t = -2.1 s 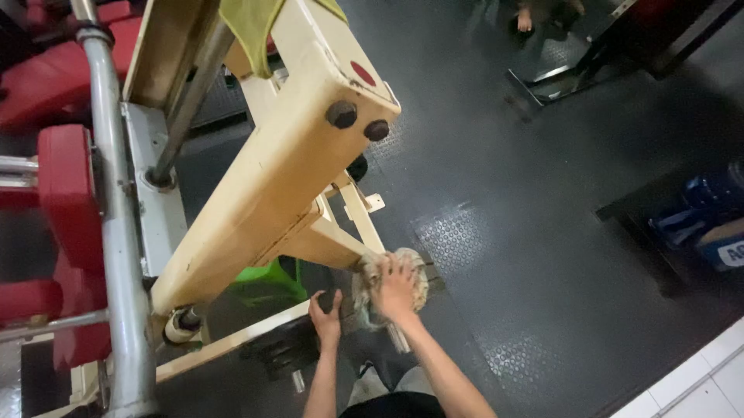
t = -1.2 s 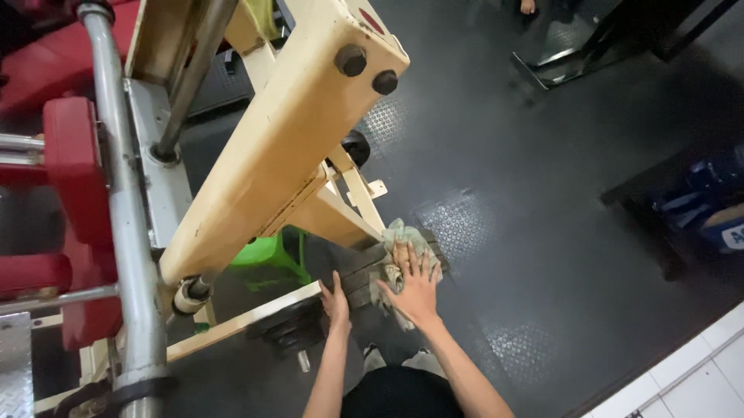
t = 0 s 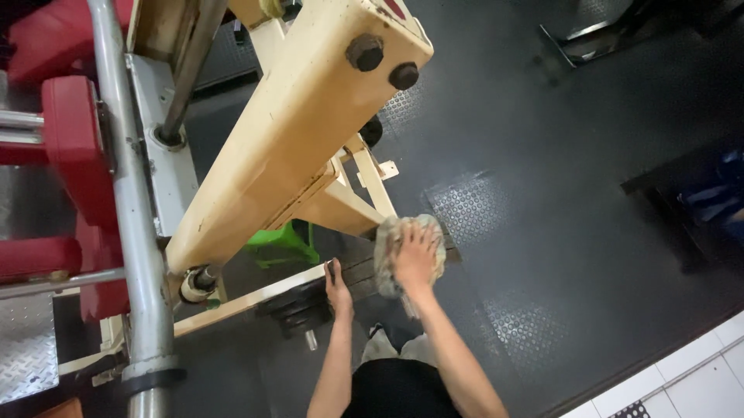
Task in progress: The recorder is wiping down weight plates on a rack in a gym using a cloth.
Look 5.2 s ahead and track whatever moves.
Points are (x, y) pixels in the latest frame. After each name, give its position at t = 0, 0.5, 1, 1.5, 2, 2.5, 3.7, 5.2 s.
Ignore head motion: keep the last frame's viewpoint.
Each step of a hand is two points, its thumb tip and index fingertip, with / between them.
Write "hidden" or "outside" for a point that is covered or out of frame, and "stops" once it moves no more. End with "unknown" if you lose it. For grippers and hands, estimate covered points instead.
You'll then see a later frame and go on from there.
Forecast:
dirty grey-beige cloth: (407, 253) (412, 249) (388, 246) (405, 238) (388, 240) (408, 236) (388, 248) (410, 235)
left hand: (336, 258)/(325, 261) (329, 267)/(324, 263) (349, 254)/(329, 242) (363, 253)/(332, 241) (355, 250)/(328, 239) (360, 251)/(333, 239) (371, 269)/(342, 247) (336, 252)/(333, 259)
right hand: (392, 248)/(405, 227) (406, 241)/(412, 230) (348, 266)/(363, 246) (405, 230)/(413, 213) (380, 260)/(382, 235) (384, 234)/(388, 211) (378, 276)/(387, 265) (411, 229)/(416, 232)

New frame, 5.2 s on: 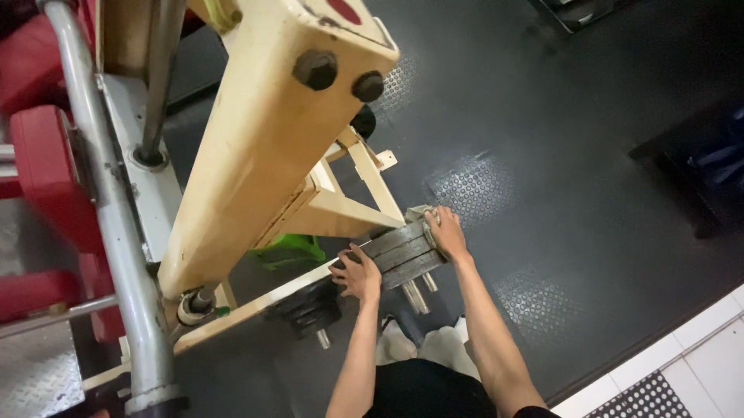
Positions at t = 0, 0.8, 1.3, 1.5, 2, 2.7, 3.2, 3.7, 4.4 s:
dirty grey-beige cloth: (425, 221) (390, 242) (446, 224) (415, 248) (425, 236) (459, 191) (483, 247) (445, 277) (465, 255)
large grey metal weight plate: (407, 268) (407, 268) (407, 268) (407, 268) (407, 268) (398, 300) (396, 314) stops
left hand: (351, 245)/(348, 252) (333, 253)/(338, 253) (333, 251)/(336, 254) (332, 257)/(334, 260) (364, 301)/(338, 269) (309, 301)/(291, 286) (329, 300)/(316, 288) (332, 308)/(321, 295) (335, 311)/(322, 298)
right hand: (426, 214)/(431, 216) (381, 266)/(372, 230) (426, 224)/(441, 210) (391, 271)/(396, 244) (433, 268)/(429, 236) (441, 231)/(438, 228) (462, 251)/(488, 244) (427, 290)/(438, 269) (459, 250)/(468, 261)

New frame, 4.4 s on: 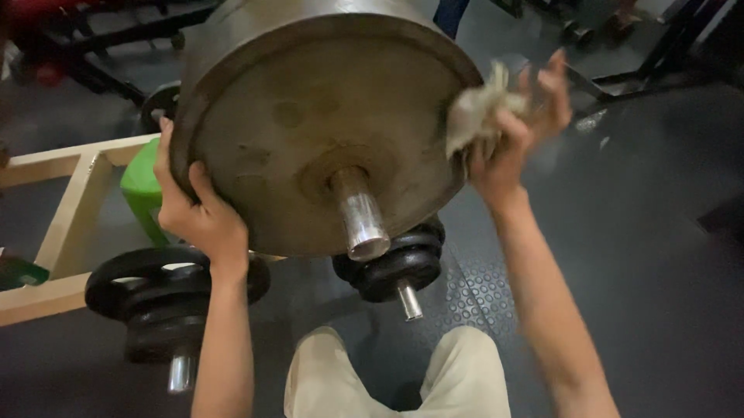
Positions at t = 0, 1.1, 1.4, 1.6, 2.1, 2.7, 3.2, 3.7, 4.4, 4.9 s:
dirty grey-beige cloth: (486, 114) (449, 195) (467, 73) (467, 73) (468, 169) (459, 90) (471, 154) (485, 160) (420, 216) (423, 94)
large grey metal weight plate: (328, 139) (315, 146) (314, 135) (324, 126) (325, 125) (297, 139) (317, 126) (332, 136) (324, 137) (318, 137)
left hand: (186, 162)/(164, 128) (171, 182)/(146, 156) (172, 190)/(144, 162) (174, 189)/(144, 164) (167, 190)/(135, 154) (167, 186)/(146, 153) (171, 181)/(146, 153) (171, 187)/(144, 163) (171, 191)/(147, 162) (195, 210)/(169, 186)
right hand: (472, 112)/(492, 116) (438, 192)/(485, 183) (412, 77)/(539, 0) (437, 73)/(483, 14) (457, 163)/(475, 145) (399, 140)/(514, 37) (453, 143)/(471, 123) (440, 162)/(522, 119) (382, 246)/(384, 208) (418, 91)/(411, 63)

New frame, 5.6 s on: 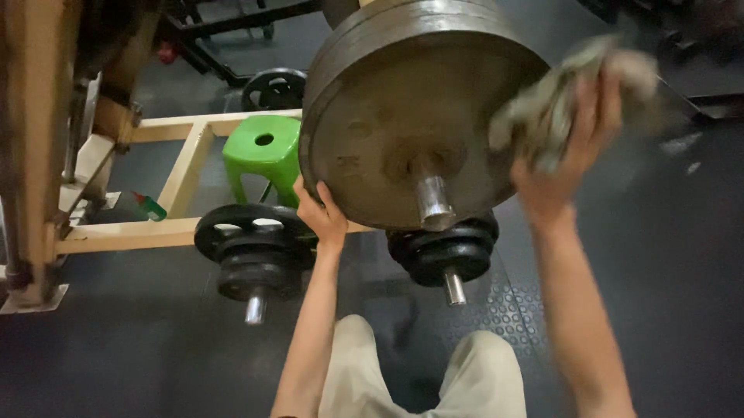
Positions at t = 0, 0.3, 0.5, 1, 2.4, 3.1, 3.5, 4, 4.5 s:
dirty grey-beige cloth: (564, 102) (516, 65) (522, 89) (540, 152) (481, 205) (549, 126) (520, 169) (463, 222) (462, 232)
large grey metal weight plate: (418, 134) (418, 132) (407, 138) (427, 141) (414, 126) (407, 141) (410, 148) stops
left hand: (317, 185)/(305, 172) (287, 103)/(254, 66) (346, 93)/(336, 38) (340, 105)/(313, 50) (299, 147)/(275, 116) (301, 153)/(277, 123) (294, 149)/(266, 122) stops
right hand: (530, 118)/(588, 82) (515, 73)/(516, 43) (508, 84)/(513, 81) (532, 141)/(552, 125) (461, 213)/(495, 189) (520, 140)/(587, 118) (497, 185)/(554, 161) (429, 236)/(473, 211) (435, 250)/(452, 220)

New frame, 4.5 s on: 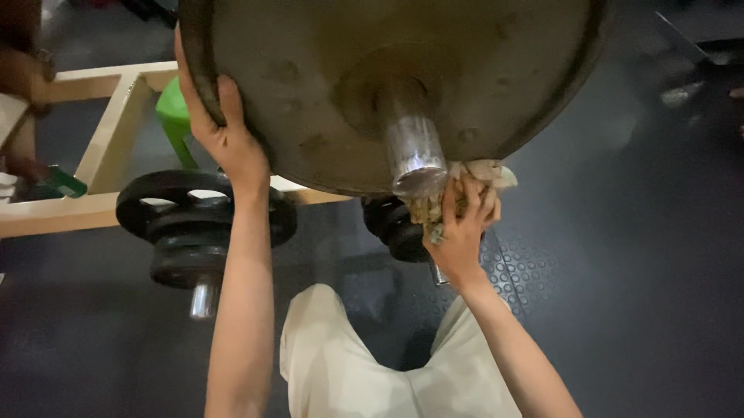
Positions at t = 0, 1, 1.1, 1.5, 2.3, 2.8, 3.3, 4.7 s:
dirty grey-beige cloth: (459, 195) (392, 206) (421, 204) (528, 129) (467, 176) (514, 134) (371, 195) (359, 206)
large grey metal weight plate: (395, 81) (360, 78) (353, 72) (358, 95) (387, 66) (364, 72) (367, 70) (372, 94)
left hand: (221, 79)/(177, 40) (216, 84)/(175, 40) (216, 85)/(175, 36) (220, 89)/(176, 49) (229, 88)/(187, 43) (226, 94)/(188, 49) (219, 92)/(177, 47) (231, 94)/(190, 58)
right hand: (427, 220)/(447, 181) (404, 224)/(397, 197) (416, 230)/(429, 189) (455, 157)/(538, 108) (438, 201)/(444, 198) (443, 155)/(514, 116) (369, 219)/(367, 193) (326, 211)/(320, 221)

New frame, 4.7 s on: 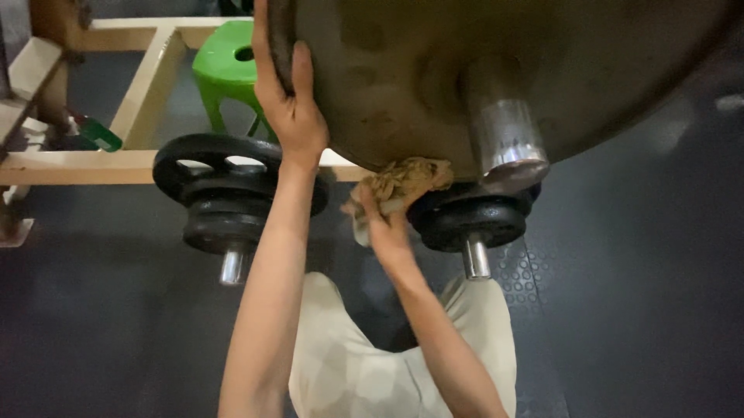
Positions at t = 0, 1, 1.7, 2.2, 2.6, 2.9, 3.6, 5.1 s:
dirty grey-beige cloth: (395, 192) (400, 209) (359, 234) (390, 209) (393, 198) (386, 219) (400, 234) (461, 222)
large grey metal weight plate: (488, 70) (570, 28) stops
left hand: (295, 52)/(260, 5) (340, 126)/(284, 85) (378, 203)/(327, 176) (368, 197)/(328, 164) (385, 170)/(336, 147) (400, 208)/(337, 168) (411, 236)/(389, 186) (408, 285)/(400, 212)
right hand: (362, 192)/(351, 201) (457, 192)/(425, 167) (439, 157)/(452, 126) (470, 127)/(463, 135) (480, 135)/(463, 151) (491, 139)/(468, 158) (497, 140)/(468, 154) (501, 158)/(461, 132)

